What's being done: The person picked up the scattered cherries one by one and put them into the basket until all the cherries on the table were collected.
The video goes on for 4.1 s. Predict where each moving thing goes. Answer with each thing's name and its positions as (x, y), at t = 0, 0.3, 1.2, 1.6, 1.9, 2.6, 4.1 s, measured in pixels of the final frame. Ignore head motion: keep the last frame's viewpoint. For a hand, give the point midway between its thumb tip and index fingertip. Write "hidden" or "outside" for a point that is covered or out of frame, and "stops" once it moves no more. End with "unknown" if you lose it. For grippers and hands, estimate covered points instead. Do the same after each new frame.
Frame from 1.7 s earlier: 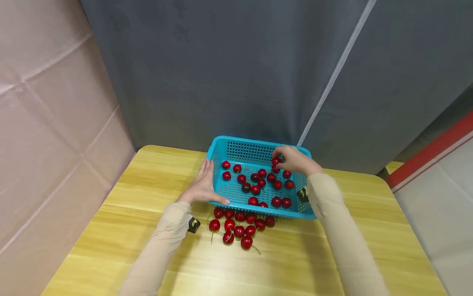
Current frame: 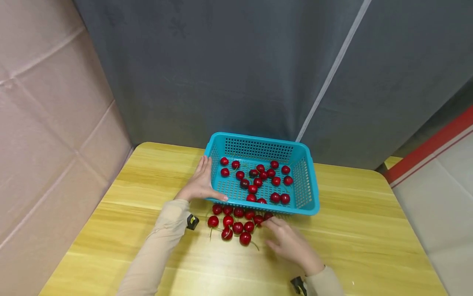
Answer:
red cherry: (268, 216) (267, 215) (270, 226) (272, 231) (271, 235) (275, 196) (269, 164)
right hand: (264, 235) (265, 228) (269, 227) (270, 234) (268, 238) (273, 200) (267, 156)

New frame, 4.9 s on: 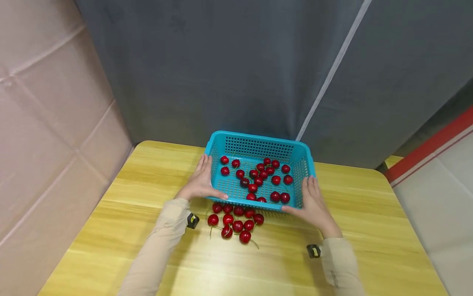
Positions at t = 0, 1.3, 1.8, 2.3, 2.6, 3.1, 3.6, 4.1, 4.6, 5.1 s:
red cherry: (213, 220) (213, 220) (213, 220) (213, 220) (211, 219) (219, 205) (223, 170) (232, 155) (233, 167) (234, 181)
left hand: (218, 176) (209, 215) (214, 221) (213, 222) (212, 222) (220, 208) (226, 171) (234, 155) (240, 154) (234, 165)

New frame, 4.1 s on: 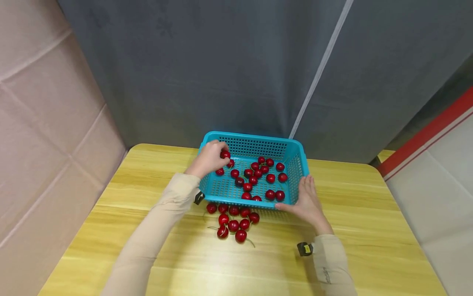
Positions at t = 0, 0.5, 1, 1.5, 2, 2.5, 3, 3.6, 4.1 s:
red cherry: (225, 155) (227, 167) (229, 180) stops
red cherry: (211, 208) (211, 208) (211, 208) (211, 208) (211, 208) (213, 209) (211, 212) (211, 216) (218, 191)
left hand: (227, 155) (234, 154) (229, 165) (216, 199) (213, 219) (214, 213) (214, 215) (215, 219) (223, 193)

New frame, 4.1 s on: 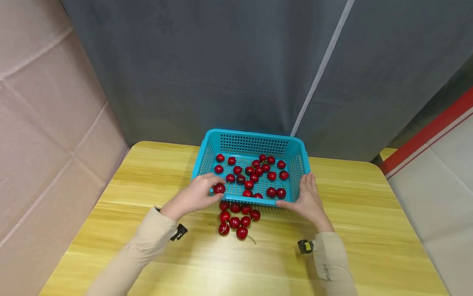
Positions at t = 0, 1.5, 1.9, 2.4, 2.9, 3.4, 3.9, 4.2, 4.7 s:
red cherry: (219, 188) (226, 171) stops
red cherry: (224, 229) (224, 229) (224, 229) (224, 229) (225, 230) (225, 231) (225, 224) (226, 217) (228, 189)
left hand: (224, 190) (235, 153) (232, 177) (230, 226) (229, 234) (228, 231) (226, 228) (228, 220) (230, 192)

